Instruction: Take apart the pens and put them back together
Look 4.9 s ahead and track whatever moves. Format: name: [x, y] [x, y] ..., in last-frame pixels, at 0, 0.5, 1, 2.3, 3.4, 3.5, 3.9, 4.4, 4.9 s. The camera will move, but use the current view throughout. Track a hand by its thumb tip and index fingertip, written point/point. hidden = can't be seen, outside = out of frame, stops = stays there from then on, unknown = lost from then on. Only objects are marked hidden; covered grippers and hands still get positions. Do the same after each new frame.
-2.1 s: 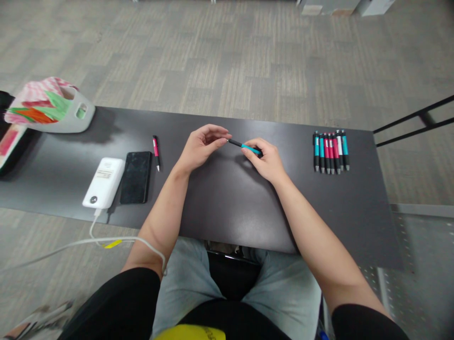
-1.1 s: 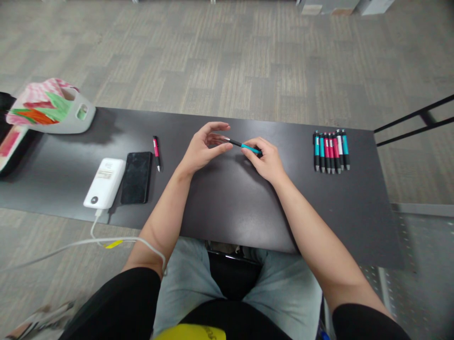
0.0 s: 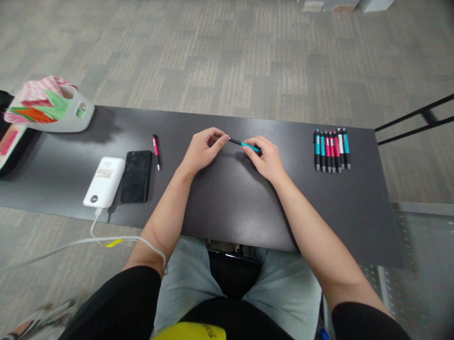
teal pen with black grip: [245, 144] [244, 146] [244, 145] [262, 137] [312, 144] [312, 145] [312, 150] stops
left hand: [235, 136]/[225, 141] [237, 136]/[225, 145] [238, 135]/[226, 146] [243, 155]/[240, 156] [235, 143]/[234, 150] [234, 143]/[234, 149] [234, 142]/[234, 149] [214, 132]/[219, 127] [166, 139]/[154, 137]
right hand: [238, 147]/[240, 149] [237, 147]/[240, 149] [237, 147]/[240, 151] [255, 132]/[263, 134] [309, 145]/[315, 141] [309, 144]/[315, 141] [307, 145]/[321, 144] [263, 197]/[262, 193] [265, 196]/[262, 192]

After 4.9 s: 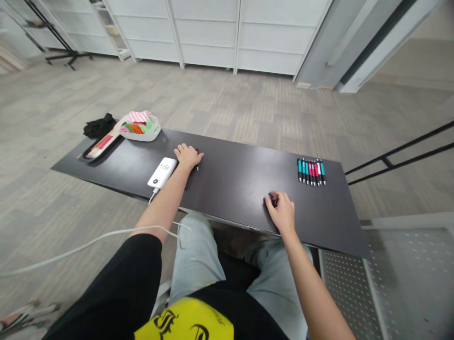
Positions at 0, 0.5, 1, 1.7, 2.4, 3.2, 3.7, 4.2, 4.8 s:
pink pen barrel: [197, 155] [247, 194] [264, 220] [266, 246] [268, 199] [266, 157] [267, 159] [264, 158] [260, 155]
left hand: [201, 153]/[192, 152] [249, 195]/[247, 194] [255, 209]/[253, 204] [262, 222]/[259, 216] [265, 179]/[256, 183] [250, 147]/[248, 147] [245, 161]/[246, 160] [257, 153]/[256, 151] [260, 150]/[259, 154]
right hand: [267, 198]/[265, 196] [258, 202]/[257, 197] [264, 217]/[262, 226] [257, 234]/[258, 239] [258, 191]/[263, 197] [260, 156]/[259, 159] [261, 156]/[259, 159] [260, 153]/[253, 162] [255, 156]/[251, 165]

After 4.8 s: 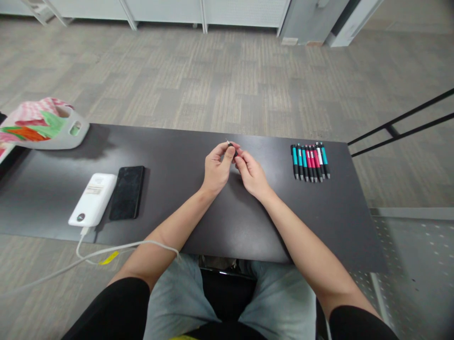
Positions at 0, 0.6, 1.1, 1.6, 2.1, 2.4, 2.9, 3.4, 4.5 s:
pink pen barrel: [237, 152] [242, 158] [239, 155] [241, 155] [241, 157] [242, 157] [242, 153] [248, 150] [248, 149]
black pen grip section: hidden hidden hidden hidden hidden [229, 149] [206, 133] [219, 146] [208, 137]
white ink refill: hidden hidden hidden hidden hidden hidden [230, 143] [241, 137] [243, 136]
small pen spring: hidden hidden hidden hidden hidden hidden [226, 139] [238, 130] [240, 130]
left hand: [236, 145]/[237, 147] [238, 147]/[232, 150] [239, 141]/[226, 149] [239, 141]/[225, 148] [239, 140]/[224, 148] [236, 135]/[222, 146] [204, 116]/[202, 126] [228, 156]/[223, 143] [214, 145]/[215, 128]
right hand: [231, 154]/[229, 164] [229, 158]/[234, 159] [232, 154]/[233, 158] [227, 157]/[233, 154] [226, 156]/[233, 154] [226, 157]/[236, 153] [232, 151]/[236, 152] [240, 145]/[242, 147] [243, 146]/[243, 146]

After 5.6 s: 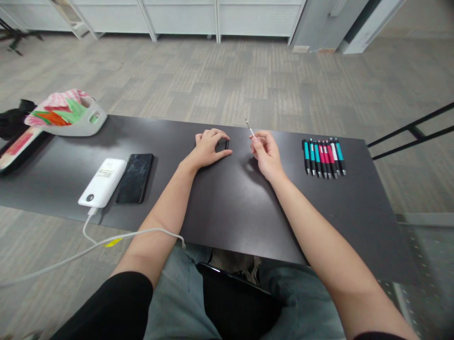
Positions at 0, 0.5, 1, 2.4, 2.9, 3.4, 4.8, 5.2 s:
white ink refill: [250, 127] [248, 130] [240, 138] [243, 134] [241, 136] [230, 138] [236, 148] [236, 148]
small pen spring: [247, 122] [245, 123] [236, 133] [231, 142] hidden hidden hidden hidden
left hand: [228, 152]/[230, 142] [226, 151]/[229, 141] [242, 133]/[234, 136] [229, 149]/[235, 140] [242, 139]/[238, 135] [235, 124]/[226, 124] [242, 149]/[241, 143] [239, 147]/[239, 143]
right hand: [251, 135]/[251, 139] [248, 135]/[250, 140] [240, 141]/[245, 148] [242, 137]/[248, 144] [243, 140]/[245, 146] [247, 135]/[246, 140] [246, 144]/[253, 140] [242, 152]/[251, 140]

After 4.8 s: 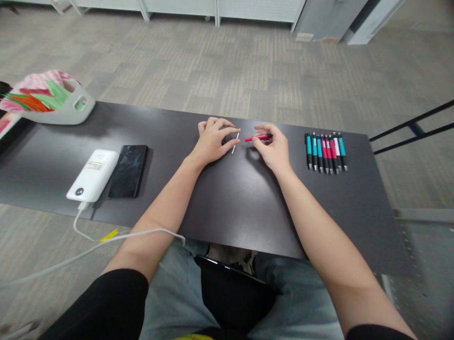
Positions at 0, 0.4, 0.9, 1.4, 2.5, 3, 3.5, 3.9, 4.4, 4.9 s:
pink pen barrel: [260, 138] [254, 138] [262, 134] [251, 145] [249, 146] [249, 146] [248, 147] [257, 133] [253, 138] [266, 125]
small white clicker piece: hidden hidden [245, 145] [244, 146] [244, 146] [244, 146] [244, 146] [231, 126] [240, 136] hidden
left hand: [242, 142]/[242, 136] [239, 140]/[239, 136] [244, 148]/[246, 142] [221, 119]/[220, 123] [217, 109]/[213, 119] [234, 135]/[233, 133] [235, 138]/[238, 137] [232, 127]/[230, 128] [244, 137]/[238, 136] [239, 142]/[231, 144]
right hand: [247, 137]/[254, 132] [243, 145]/[252, 133] [248, 128]/[256, 117] [251, 135]/[256, 126] [245, 151]/[249, 126] [259, 132]/[262, 128] [248, 151]/[243, 146] [249, 135]/[252, 135] [243, 140]/[246, 139] [258, 118]/[258, 115]

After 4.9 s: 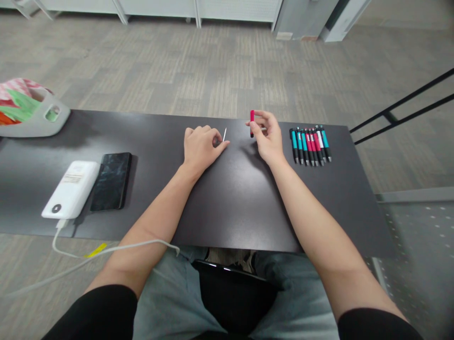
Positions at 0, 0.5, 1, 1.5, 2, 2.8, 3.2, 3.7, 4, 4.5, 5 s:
pink pen barrel: [252, 123] [260, 120] [257, 123] [259, 124] [248, 131] [240, 137] stops
white ink refill: [224, 138] [236, 146] [237, 147] [240, 150] [218, 117] [229, 126] [230, 128] [230, 128] [234, 120] [234, 121] [229, 126]
left hand: [228, 142]/[219, 145] [227, 147]/[225, 150] [231, 147]/[225, 150] [231, 148]/[228, 150] [227, 120]/[219, 121] [233, 118]/[223, 124] [232, 120]/[224, 126] [239, 126]/[227, 130] [219, 137]/[218, 133] [218, 141]/[219, 140] [216, 109]/[207, 115]
right hand: [242, 116]/[244, 113] [242, 114]/[246, 106] [247, 109]/[250, 100] [254, 112]/[254, 104] [239, 127]/[244, 123] [229, 140]/[231, 135] [228, 141]/[230, 138] [228, 140]/[231, 138] [230, 136]/[234, 134] [231, 136]/[235, 133] [230, 140]/[233, 137]

